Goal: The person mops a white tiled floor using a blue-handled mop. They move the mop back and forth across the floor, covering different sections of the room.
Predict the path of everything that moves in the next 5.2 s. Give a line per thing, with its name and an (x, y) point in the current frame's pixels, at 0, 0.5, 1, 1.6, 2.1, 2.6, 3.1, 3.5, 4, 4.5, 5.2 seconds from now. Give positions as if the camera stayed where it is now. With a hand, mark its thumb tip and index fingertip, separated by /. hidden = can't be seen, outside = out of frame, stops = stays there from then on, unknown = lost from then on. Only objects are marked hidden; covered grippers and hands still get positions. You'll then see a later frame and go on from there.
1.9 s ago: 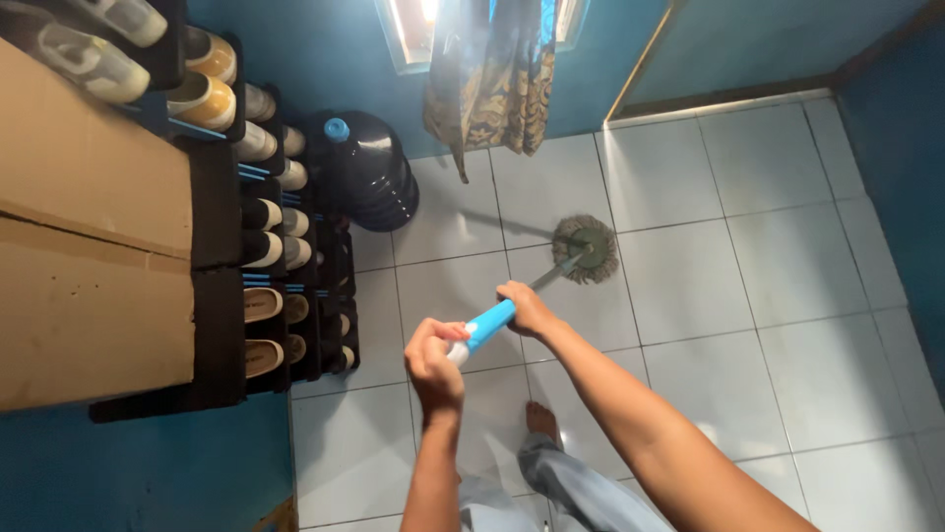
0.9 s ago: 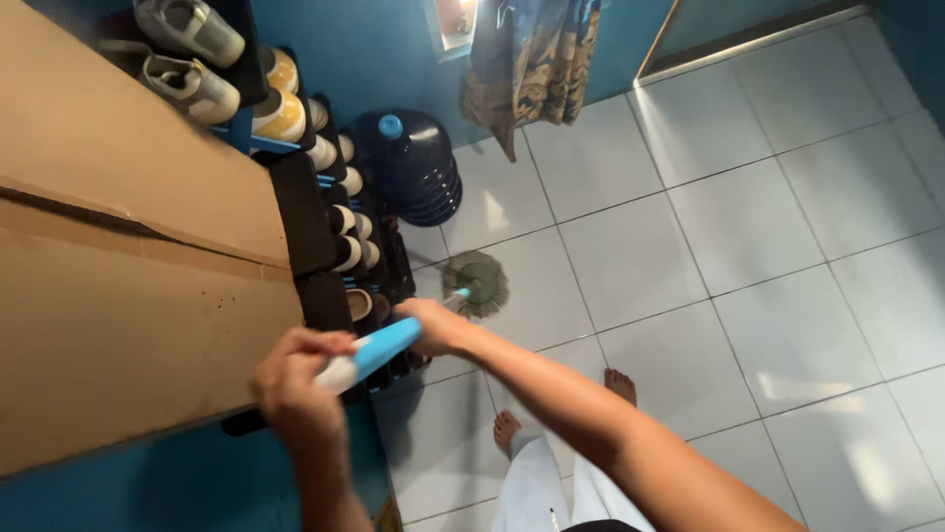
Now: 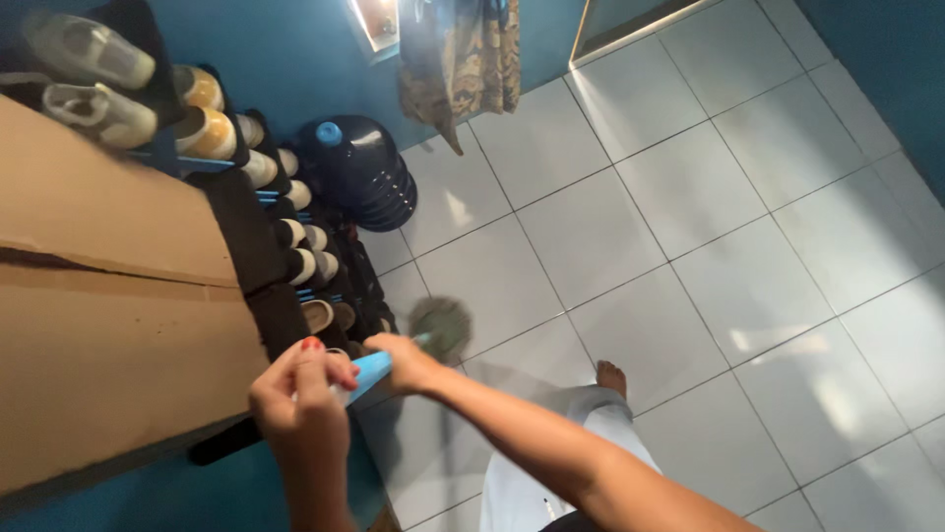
blue-handled spin mop: (387, 362) (527, 303) (701, 237) (624, 262) (702, 220) (821, 174) (775, 188) (688, 227) (783, 167) (890, 125) (767, 181)
left hand: (311, 350)/(342, 380) (491, 285)/(513, 301) (757, 177)/(764, 196) (562, 305)/(571, 305) (666, 272)/(677, 275) (813, 216)/(825, 219) (742, 210)/(757, 215) (654, 250)/(664, 254) (746, 176)/(750, 180) (875, 136)/(887, 137) (727, 205)/(743, 212)
right hand: (371, 376)/(373, 359) (496, 319)/(495, 310) (640, 261)/(640, 232) (568, 289)/(570, 283) (651, 258)/(650, 251) (763, 211)/(760, 209) (703, 232)/(705, 219) (622, 270)/(619, 254) (714, 212)/(711, 197) (821, 170)/(819, 162) (691, 227)/(691, 221)

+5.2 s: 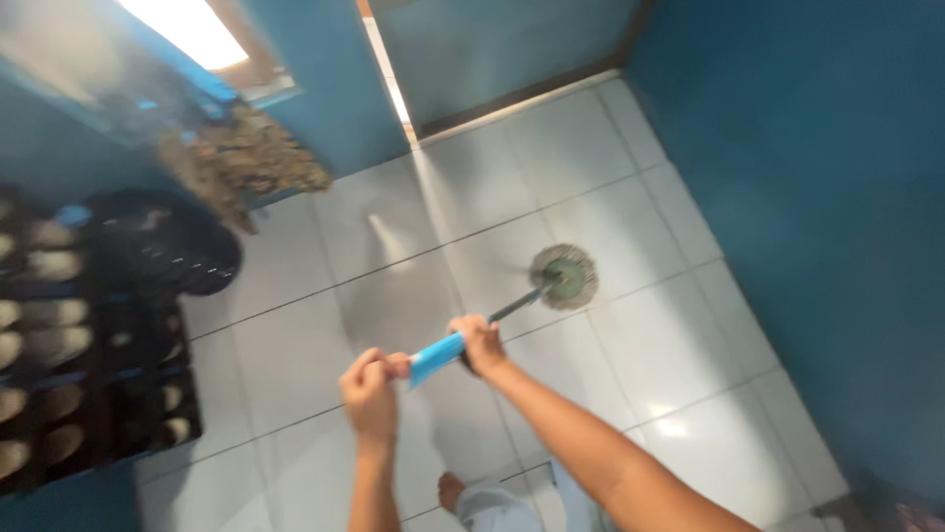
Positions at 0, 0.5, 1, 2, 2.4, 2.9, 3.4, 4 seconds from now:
blue-handled spin mop: (495, 318) (377, 386) (521, 275) (526, 264) (415, 322) (538, 244) (649, 208) (560, 269)
left hand: (377, 370)/(393, 378) (201, 471)/(224, 467) (429, 299)/(443, 299) (435, 309)/(455, 312) (296, 410)/(316, 403) (454, 271)/(470, 277) (600, 246)/(615, 248) (482, 303)/(495, 306)
right hand: (454, 345)/(453, 339) (350, 413)/(338, 406) (484, 295)/(479, 290) (490, 276)/(484, 281) (387, 362)/(375, 354) (504, 273)/(498, 268) (616, 235)/(613, 236) (530, 299)/(527, 284)

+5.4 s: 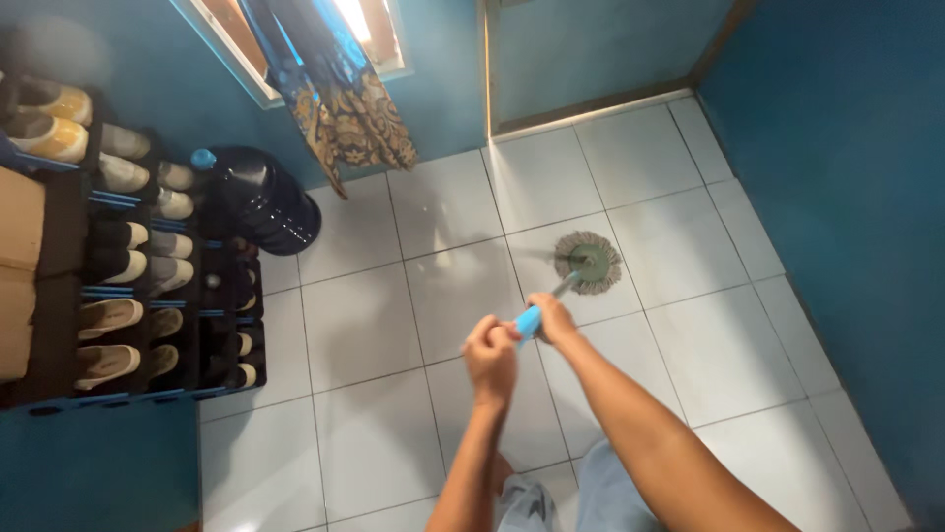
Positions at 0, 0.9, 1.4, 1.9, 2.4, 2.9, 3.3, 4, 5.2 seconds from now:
blue-handled spin mop: (555, 294) (644, 303) (766, 306) (667, 353) (650, 413) (779, 359) (802, 367) (661, 487) outside
left hand: (493, 330)/(510, 331) (586, 347)/(603, 339) (731, 360)/(748, 362) (606, 396)/(626, 400) (567, 464)/(587, 463) (747, 417)/(764, 417) (742, 424)/(762, 425) outside outside
right hand: (527, 317)/(525, 306) (586, 330)/(581, 323) (719, 340)/(715, 330) (595, 373)/(595, 363) (581, 424)/(576, 411) (709, 380)/(714, 375) (737, 391)/(738, 381) (590, 503)/(581, 493) outside

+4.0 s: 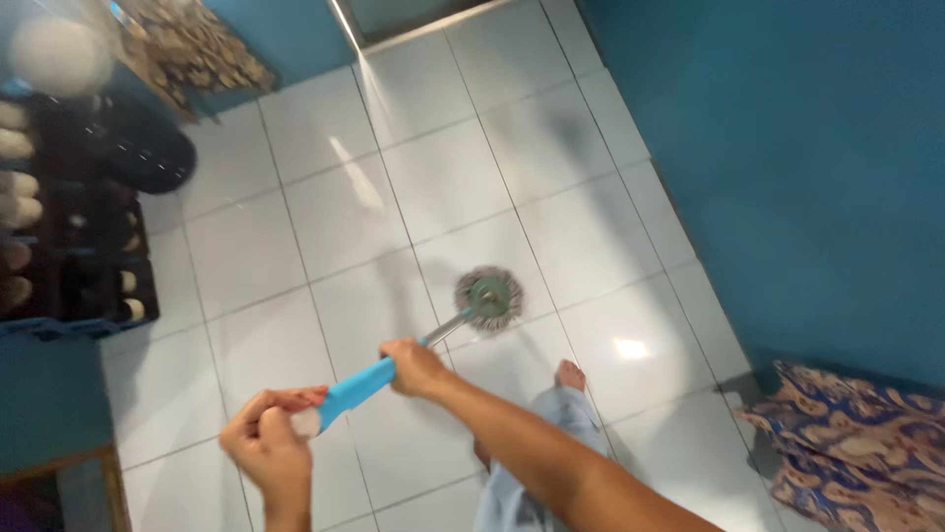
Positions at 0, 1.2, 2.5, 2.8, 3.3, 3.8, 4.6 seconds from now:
blue-handled spin mop: (424, 343) (378, 385) (505, 352) (502, 374) (658, 292) (561, 336) (587, 236)
left hand: (279, 414)/(306, 408) (210, 482)/(239, 479) (409, 436)/(433, 431) (391, 474)/(409, 463) (608, 347)/(621, 345) (507, 380)/(517, 399) (561, 269)/(565, 265)
right hand: (394, 374)/(386, 365) (347, 415)/(338, 407) (460, 381)/(458, 372) (460, 405)/(452, 395) (623, 320)/(620, 306) (510, 375)/(511, 357) (558, 257)/(564, 257)

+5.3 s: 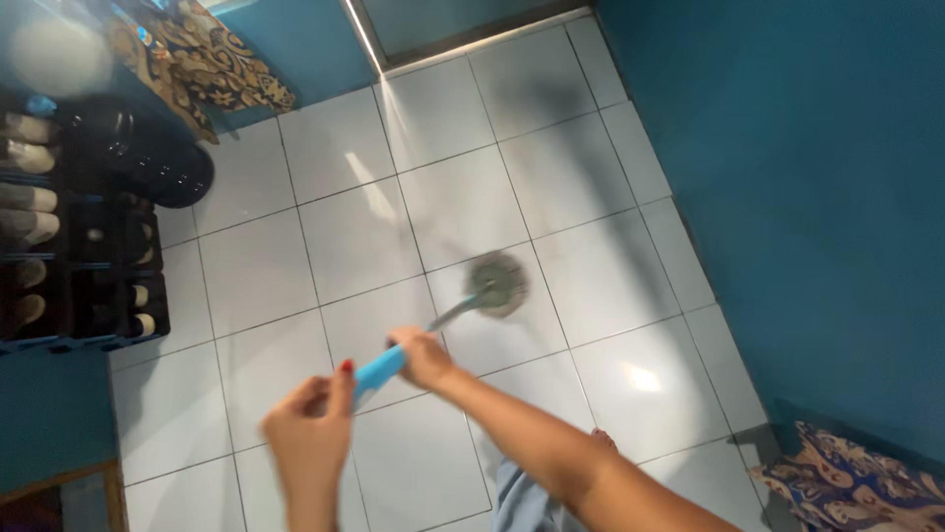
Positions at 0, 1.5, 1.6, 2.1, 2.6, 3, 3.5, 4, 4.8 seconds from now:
blue-handled spin mop: (431, 328) (488, 354) (491, 369) (609, 331) (611, 348) (447, 475) (486, 457) (673, 385) (537, 463)
left hand: (344, 368)/(343, 386) (416, 403)/(417, 424) (409, 418)/(414, 440) (580, 368)/(571, 395) (571, 411)/(569, 437) outside outside (658, 447)/(648, 472) outside
right hand: (393, 358)/(394, 350) (439, 391)/(441, 378) (442, 403)/(442, 391) (564, 361)/(563, 347) (570, 371)/(570, 358) (393, 494)/(398, 474) (437, 467)/(436, 460) (624, 391)/(622, 389) (483, 489)/(476, 474)

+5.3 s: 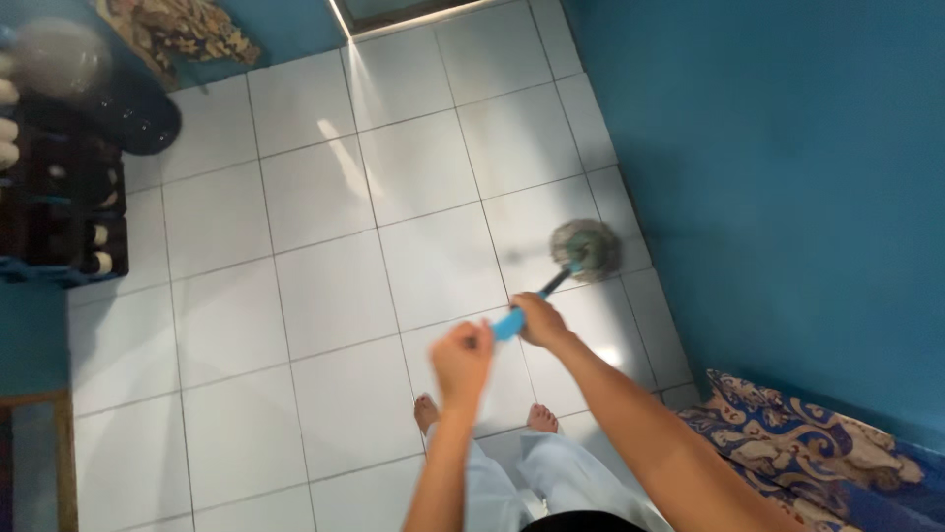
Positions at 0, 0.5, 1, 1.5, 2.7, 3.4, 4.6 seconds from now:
blue-handled spin mop: (540, 294) (450, 300) (305, 302) (466, 253) (488, 204) (437, 233) (498, 243)
left hand: (486, 319)/(481, 343) (371, 340)/(369, 337) (185, 326)/(189, 324) (410, 289)/(409, 291) (434, 215)/(427, 214) (356, 249)/(350, 248) (432, 273)/(430, 274)
right hand: (520, 326)/(515, 312) (422, 325)/(420, 316) (279, 337)/(279, 324) (464, 290)/(457, 277) (467, 247)/(464, 236) (406, 265)/(404, 259) (470, 280)/(470, 265)

